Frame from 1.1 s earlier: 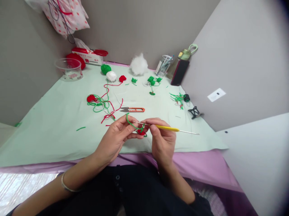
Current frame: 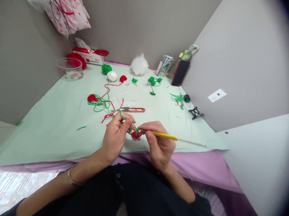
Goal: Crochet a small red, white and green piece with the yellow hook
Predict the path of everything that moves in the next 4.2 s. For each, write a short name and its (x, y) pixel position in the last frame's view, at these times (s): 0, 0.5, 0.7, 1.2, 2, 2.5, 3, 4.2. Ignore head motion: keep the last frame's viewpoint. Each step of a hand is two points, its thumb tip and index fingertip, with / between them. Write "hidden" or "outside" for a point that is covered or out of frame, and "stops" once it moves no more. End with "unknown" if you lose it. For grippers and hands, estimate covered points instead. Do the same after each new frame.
yellow-handled crochet hook: (163, 135) (157, 148) (160, 146) (165, 124) (164, 126) (165, 133) (163, 129) (166, 125)
red, white and green crochet piece: (136, 135) (142, 118) (144, 119) (141, 125) (141, 132) (144, 133) (138, 129) (142, 129)
left hand: (137, 115)/(132, 123) (139, 116)/(137, 126) (144, 124)/(141, 133) (126, 114)/(119, 123) (140, 127)/(141, 114) (144, 127)/(143, 116) (142, 123)/(141, 116) (141, 125)/(149, 126)
right hand: (146, 132)/(140, 128) (144, 130)/(141, 128) (145, 130)/(141, 128) (152, 120)/(148, 119) (150, 125)/(145, 124) (148, 128)/(143, 125) (149, 125)/(144, 122) (152, 123)/(148, 120)

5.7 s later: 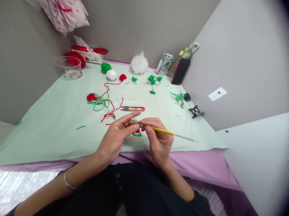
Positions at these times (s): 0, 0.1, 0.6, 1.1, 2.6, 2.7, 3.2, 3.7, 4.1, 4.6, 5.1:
yellow-handled crochet hook: (162, 130) (150, 145) (165, 125) (163, 124) (167, 129) (168, 129) (169, 125) (172, 118) (175, 70) (149, 90) (143, 90)
red, white and green crochet piece: (137, 132) (137, 131) (137, 134) (138, 130) (129, 133) (128, 133) (125, 132) (129, 130) (124, 101) (125, 106) (130, 112)
left hand: (142, 123)/(141, 112) (142, 122)/(141, 112) (143, 126)/(143, 109) (140, 123)/(140, 120) (138, 117)/(134, 123) (137, 117)/(133, 122) (138, 119)/(132, 122) (136, 115)/(134, 113) (131, 96)/(132, 94) (133, 97)/(133, 98) (134, 108)/(132, 110)
right hand: (145, 127)/(140, 123) (141, 129)/(136, 123) (152, 122)/(148, 121) (151, 122)/(147, 121) (153, 126)/(149, 123) (153, 126)/(149, 123) (157, 123)/(152, 124) (158, 113)/(155, 110) (162, 74)/(156, 73) (138, 95)/(140, 101) (137, 92)/(142, 103)

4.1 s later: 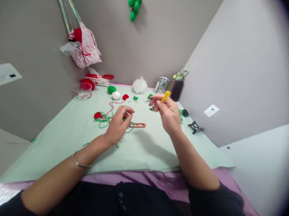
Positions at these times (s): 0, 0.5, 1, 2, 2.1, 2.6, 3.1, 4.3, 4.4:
yellow-handled crochet hook: (166, 97) (148, 110) (142, 111) (150, 104) (149, 102) (137, 103) (141, 101) (167, 96) (164, 99)
red, white and green crochet piece: (127, 119) (128, 123) (132, 129) (133, 123) (130, 119) (124, 115) (125, 109) (161, 107) (160, 107)
left hand: (132, 115)/(133, 114) (135, 115)/(135, 116) (135, 125)/(133, 127) (137, 123)/(139, 123) (136, 121)/(137, 121) (130, 117)/(128, 122) (126, 110)/(129, 113) (116, 104)/(115, 105) (109, 102)/(109, 103)
right hand: (156, 99)/(152, 98) (138, 114)/(140, 119) (137, 113)/(142, 121) (145, 104)/(150, 113) (144, 104)/(148, 113) (132, 102)/(138, 113) (138, 101)/(140, 109) (159, 97)/(164, 103) (158, 100)/(160, 102)

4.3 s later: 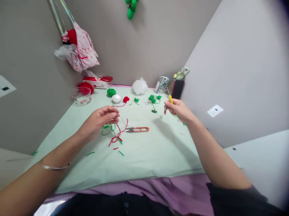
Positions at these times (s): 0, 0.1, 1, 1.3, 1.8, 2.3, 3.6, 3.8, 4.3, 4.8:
yellow-handled crochet hook: (171, 99) (168, 103) (124, 113) (116, 110) (143, 102) (178, 102) (122, 104) (134, 105) (141, 106) (142, 109)
small red yarn bundle with loose strand: (100, 122) (100, 122) (98, 112) (102, 107) (86, 109) (82, 119) (127, 125) stops
long green yarn strand: (107, 129) (107, 129) (107, 129) (109, 117) (116, 107) (129, 112) (105, 103) (111, 105) (105, 99) (115, 109)
left hand: (119, 113)/(118, 113) (111, 111)/(111, 111) (102, 112)/(103, 113) (107, 107)/(108, 108) (92, 112)/(94, 111) (87, 120)/(89, 112) (95, 84)/(95, 84) (101, 90)/(100, 89) (105, 87)/(103, 93) (121, 98)/(119, 104)
right hand: (163, 101)/(168, 106) (161, 104)/(164, 106) (118, 117)/(117, 118) (109, 115)/(109, 113) (136, 102)/(137, 103) (168, 104)/(171, 111) (114, 107)/(116, 111) (127, 110)/(129, 112) (135, 109)/(136, 114) (137, 111)/(138, 117)

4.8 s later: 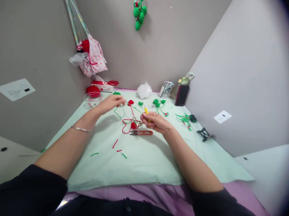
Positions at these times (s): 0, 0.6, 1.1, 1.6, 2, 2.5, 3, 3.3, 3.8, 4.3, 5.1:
yellow-handled crochet hook: (147, 112) (145, 113) (143, 115) (145, 114) (145, 114) (149, 111) (143, 115) (123, 127) (117, 143) (126, 155) (93, 153)
small red yarn bundle with loose strand: (134, 125) (134, 125) (134, 125) (134, 125) (134, 125) (134, 125) (134, 125) (125, 120) (143, 108) stops
long green yarn strand: (119, 112) (116, 110) (125, 113) (108, 110) (106, 109) (109, 115) (108, 110) (105, 111) (103, 113) stops
longer red yarn scrap: (115, 144) (115, 144) (115, 144) (115, 144) (115, 144) (115, 144) (115, 144) (115, 144) (113, 147) (122, 160) hidden
left hand: (126, 101)/(124, 107) (125, 97)/(125, 103) (133, 108)/(130, 112) (117, 92)/(116, 90) (140, 115)/(137, 117) (133, 109)/(131, 113) (107, 83)/(109, 86) (53, 58)/(58, 67) (83, 83)/(86, 87) (97, 97)/(100, 100) (96, 98)/(98, 102)
right hand: (142, 114)/(142, 120) (141, 115)/(141, 121) (139, 117)/(140, 123) (140, 116)/(141, 122) (140, 116)/(141, 122) (141, 113)/(140, 113) (134, 119)/(134, 117) (123, 128)/(124, 121) (118, 144)/(114, 143) (125, 162)/(121, 158) (96, 154)/(93, 155)

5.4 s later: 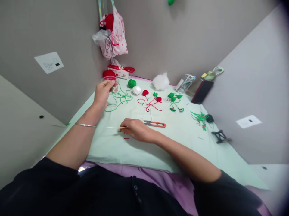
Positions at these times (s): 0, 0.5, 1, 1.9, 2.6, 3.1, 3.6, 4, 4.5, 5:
yellow-handled crochet hook: (123, 127) (134, 137) (223, 109) (188, 130) (174, 132) (176, 134) (172, 141) (173, 140) (172, 138) (176, 133)
long green yarn strand: (120, 98) (123, 97) (130, 99) stops
left hand: (115, 81)/(116, 85) (121, 83)/(120, 88) (135, 91)/(135, 95) (161, 133)/(160, 138) (161, 122)/(159, 124) (158, 131)/(157, 132) (160, 138)/(161, 136) (159, 138)/(159, 139) (158, 138)/(158, 141) (154, 133)/(152, 136)
right hand: (123, 132)/(120, 133) (137, 138)/(134, 137) (214, 107)/(208, 109) (173, 127)/(168, 126) (163, 134)/(162, 135) (162, 134)/(162, 134) (162, 137)/(162, 139) (162, 135)/(162, 139) (162, 134)/(161, 138) (165, 130)/(163, 131)

